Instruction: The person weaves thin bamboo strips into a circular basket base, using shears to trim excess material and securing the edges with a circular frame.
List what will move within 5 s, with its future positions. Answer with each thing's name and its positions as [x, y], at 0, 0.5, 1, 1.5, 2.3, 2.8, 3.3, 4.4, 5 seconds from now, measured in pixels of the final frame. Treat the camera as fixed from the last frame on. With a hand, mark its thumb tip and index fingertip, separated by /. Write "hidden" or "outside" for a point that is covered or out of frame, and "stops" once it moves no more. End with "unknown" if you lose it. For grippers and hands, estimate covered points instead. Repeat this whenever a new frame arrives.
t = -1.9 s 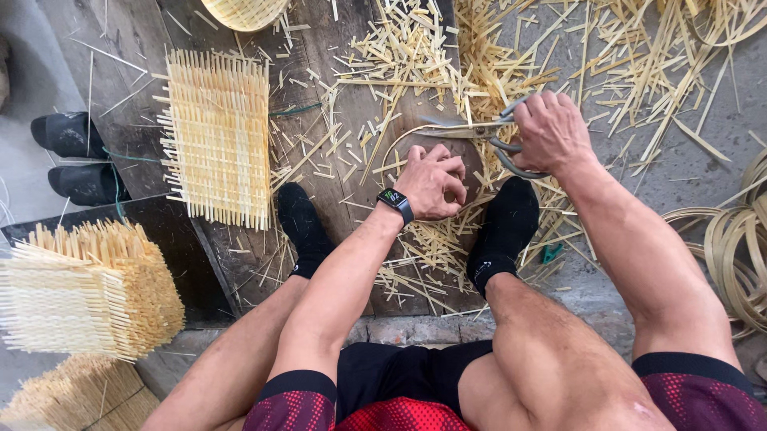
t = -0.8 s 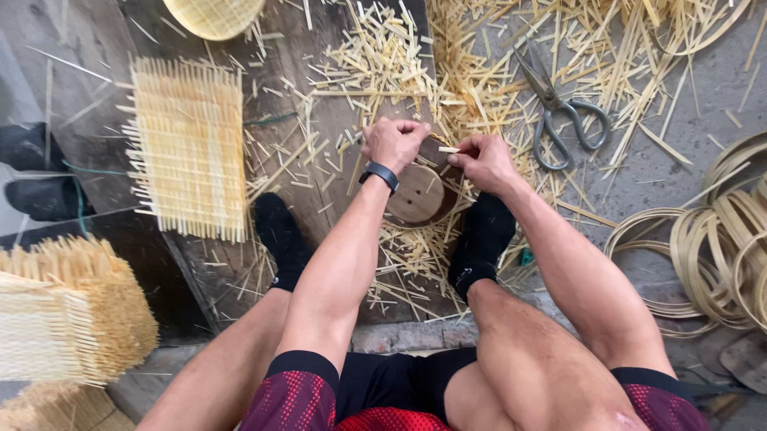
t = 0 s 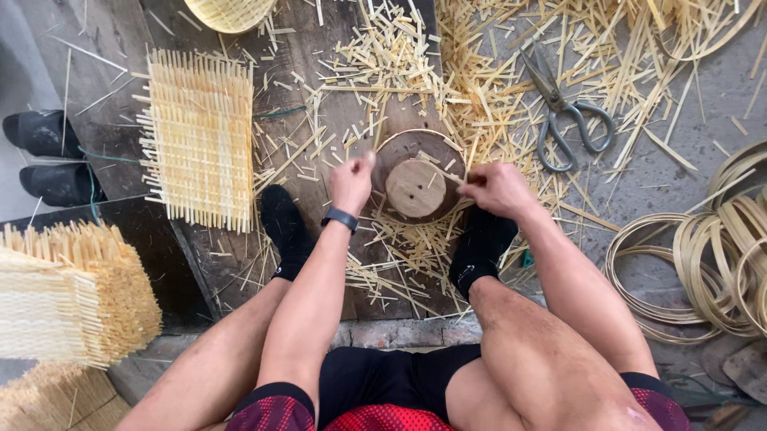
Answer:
round wooden mold: [418, 176] [416, 181] [416, 165] [419, 192] [546, 139] [562, 164] [555, 162] [449, 152] [396, 159]
round woven bamboo basket: [418, 174] [417, 178] [418, 164] [402, 167] [391, 163] [397, 137] outside stops
left hand: [370, 159]/[366, 168] [375, 182]/[369, 179] [403, 203]/[407, 200] [390, 196]/[381, 172] [344, 130]/[344, 166] [398, 186]/[405, 169] [257, 36]/[260, 18] [398, 131]/[408, 127] [256, 187]/[207, 168]
right hand: [462, 197]/[472, 185] [458, 180]/[463, 181] [445, 189]/[444, 194] [415, 223]/[449, 147] [537, 151]/[585, 122] [540, 170]/[589, 142] [533, 179]/[579, 140] [496, 135]/[464, 128] [458, 176]/[457, 172]

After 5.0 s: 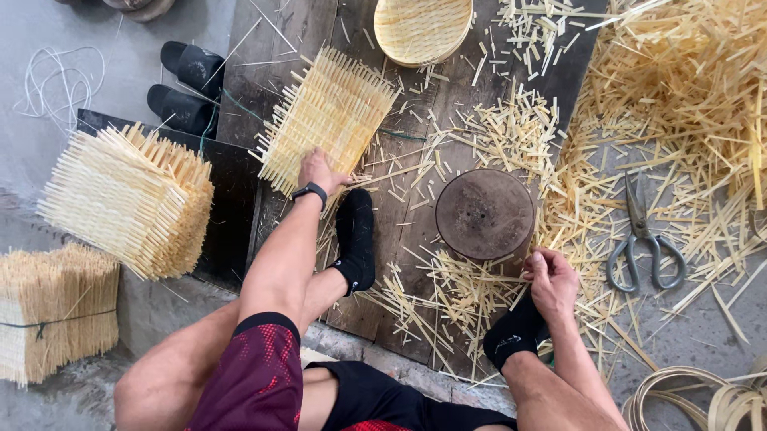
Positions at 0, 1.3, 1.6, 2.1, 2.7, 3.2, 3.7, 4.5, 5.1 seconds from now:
square woven bamboo mat: [328, 123] [504, 217] [514, 223] [607, 293] stops
thin bamboo hoop: hidden outside outside outside outside outside [670, 421] [585, 303] [584, 263]
left hand: [347, 181]/[316, 147] [447, 212]/[443, 203] [450, 216]/[444, 200] [455, 196]/[445, 175] outside outside [681, 254]/[646, 320] [584, 234]/[561, 249] [528, 194]/[529, 217]
right hand: [537, 253]/[534, 249] [537, 244]/[541, 238] [726, 252]/[730, 249] outside outside outside [685, 363]/[693, 365] [686, 277]/[688, 319] [706, 254]/[660, 267]

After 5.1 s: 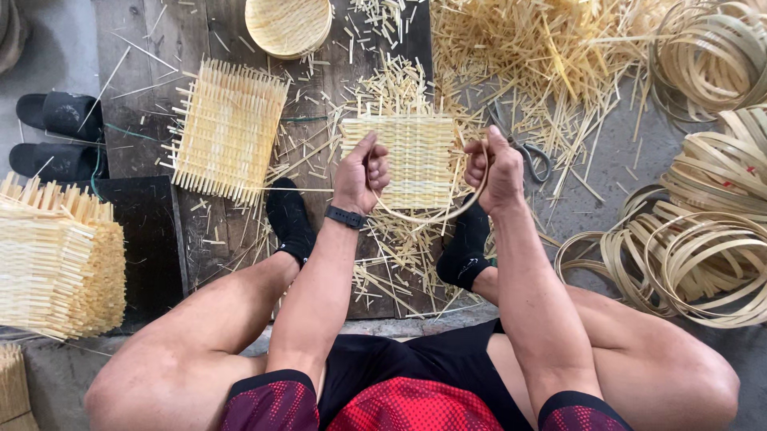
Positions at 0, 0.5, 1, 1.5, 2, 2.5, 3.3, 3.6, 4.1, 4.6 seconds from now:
square woven bamboo mat: [405, 160] [405, 160] [405, 160] [405, 160] [405, 160] [405, 160] [405, 160] [362, 99] [368, 92] [368, 104]
thin bamboo hoop: [429, 174] [394, 166] [382, 159] [382, 163] [383, 159] [381, 159] [380, 162] [380, 155] [382, 154] [378, 148]
left hand: [369, 132]/[377, 151] [356, 163]/[351, 159] [341, 161]/[336, 157] [343, 161]/[338, 164] [343, 160]/[339, 155] [342, 164]/[336, 159] [340, 167]/[334, 163] [370, 122]/[369, 115] [376, 116]/[375, 114] [374, 114]/[373, 116]
right hand: [492, 130]/[473, 152] [434, 162]/[438, 153] [421, 157]/[423, 148] [421, 160]/[422, 162] [422, 158]/[426, 155] [421, 152]/[424, 150] [416, 156]/[424, 156] [354, 202]/[353, 151] [368, 175]/[364, 147] [382, 112]/[379, 110]

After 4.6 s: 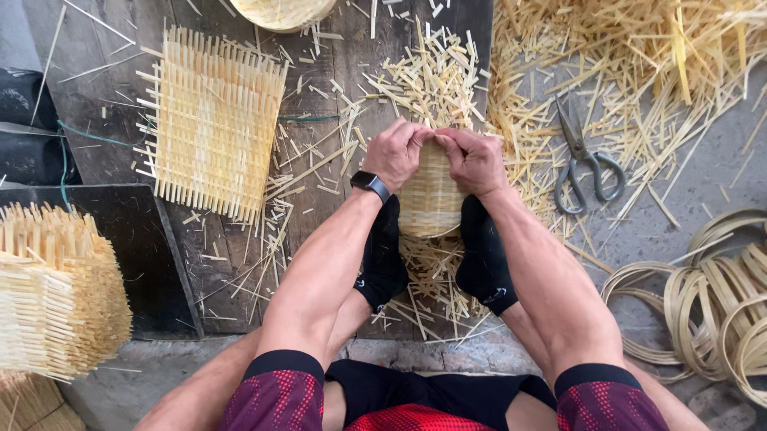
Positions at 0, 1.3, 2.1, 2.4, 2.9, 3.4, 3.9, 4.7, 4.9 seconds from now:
square woven bamboo mat: [430, 180] [435, 176] [478, 224] stops
thin bamboo hoop: [430, 183] [434, 182] [473, 220] [511, 272] hidden hidden hidden hidden hidden
left hand: [428, 133]/[426, 131] [432, 132]/[426, 126] [500, 247]/[492, 239] [479, 349]/[491, 335] [499, 83]/[503, 98] [401, 268]/[404, 244] [357, 213]/[356, 170] outside outside
right hand: [440, 134]/[437, 129] [466, 149]/[470, 150] [544, 194]/[539, 190] [574, 232]/[572, 225] outside [749, 426]/[755, 419] outside outside outside

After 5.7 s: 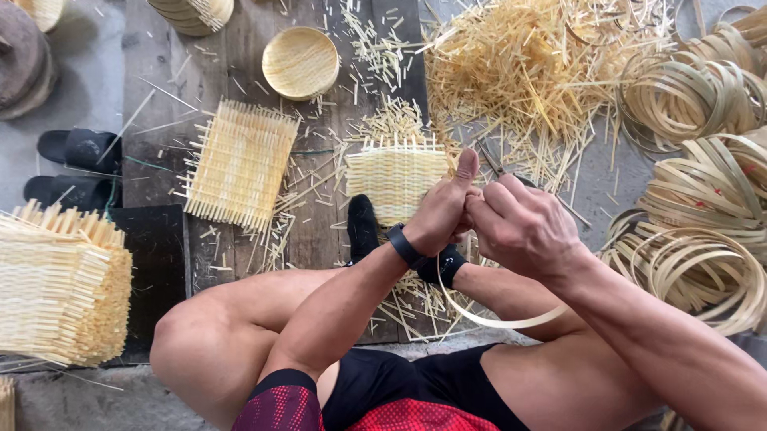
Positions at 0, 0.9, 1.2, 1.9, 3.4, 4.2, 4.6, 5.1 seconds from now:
square woven bamboo mat: [395, 180] [395, 180] [395, 180] [395, 180] [395, 180] [374, 159] [378, 177] [396, 154]
thin bamboo hoop: [503, 266] [445, 200] [438, 200] [412, 164] [370, 173] [377, 176] [378, 192] [385, 189]
left hand: [464, 151]/[458, 210] [402, 139]/[410, 161] [393, 130]/[381, 152] [357, 121]/[364, 140] [336, 173]/[331, 167] [375, 149]/[376, 146] [375, 151]/[375, 154] [396, 175]/[387, 163]
right hand: [484, 209]/[481, 207] [498, 146]/[500, 176] [498, 135]/[487, 165] [474, 152]/[464, 149] [399, 167]/[408, 154] [377, 160]/[371, 144] [384, 153]/[390, 167] [470, 158]/[475, 158]

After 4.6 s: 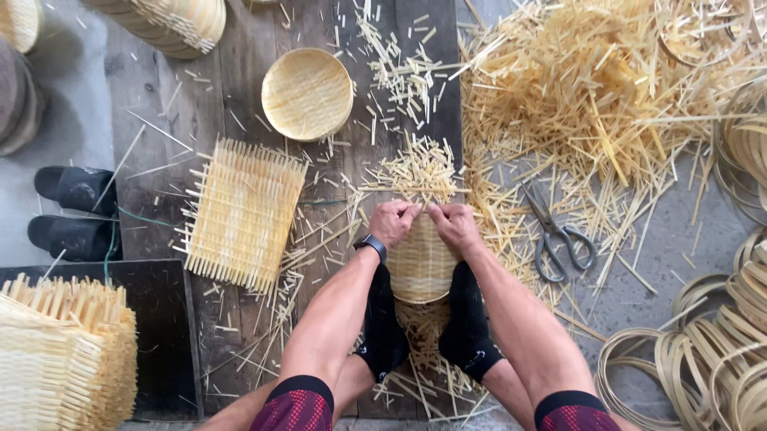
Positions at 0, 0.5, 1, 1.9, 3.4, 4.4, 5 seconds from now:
large metal shears: [552, 232] [552, 232] [549, 254] [488, 260] [474, 243] [485, 245] [474, 252]
round wooden mold: hidden [428, 272] [407, 268] [414, 253] [426, 266] [416, 265] [411, 267]
square woven bamboo mat: [421, 251] [464, 284] [416, 265] [407, 242] [416, 248] [395, 251] [399, 235]
thin bamboo hoop: [421, 254] [429, 265] [407, 266] [412, 252] [425, 263] [415, 264] [411, 266]
left hand: [419, 206]/[418, 207] [443, 252]/[433, 230] [380, 300]/[390, 298] [444, 275]/[406, 231] [434, 294]/[438, 243] [423, 298]/[435, 253] [429, 301]/[430, 249]
right hand: [429, 205]/[435, 218] [541, 233]/[546, 227] [536, 282]/[544, 269] [484, 276]/[504, 256] [481, 259]/[500, 245] [488, 254]/[506, 251] [493, 262]/[500, 253]

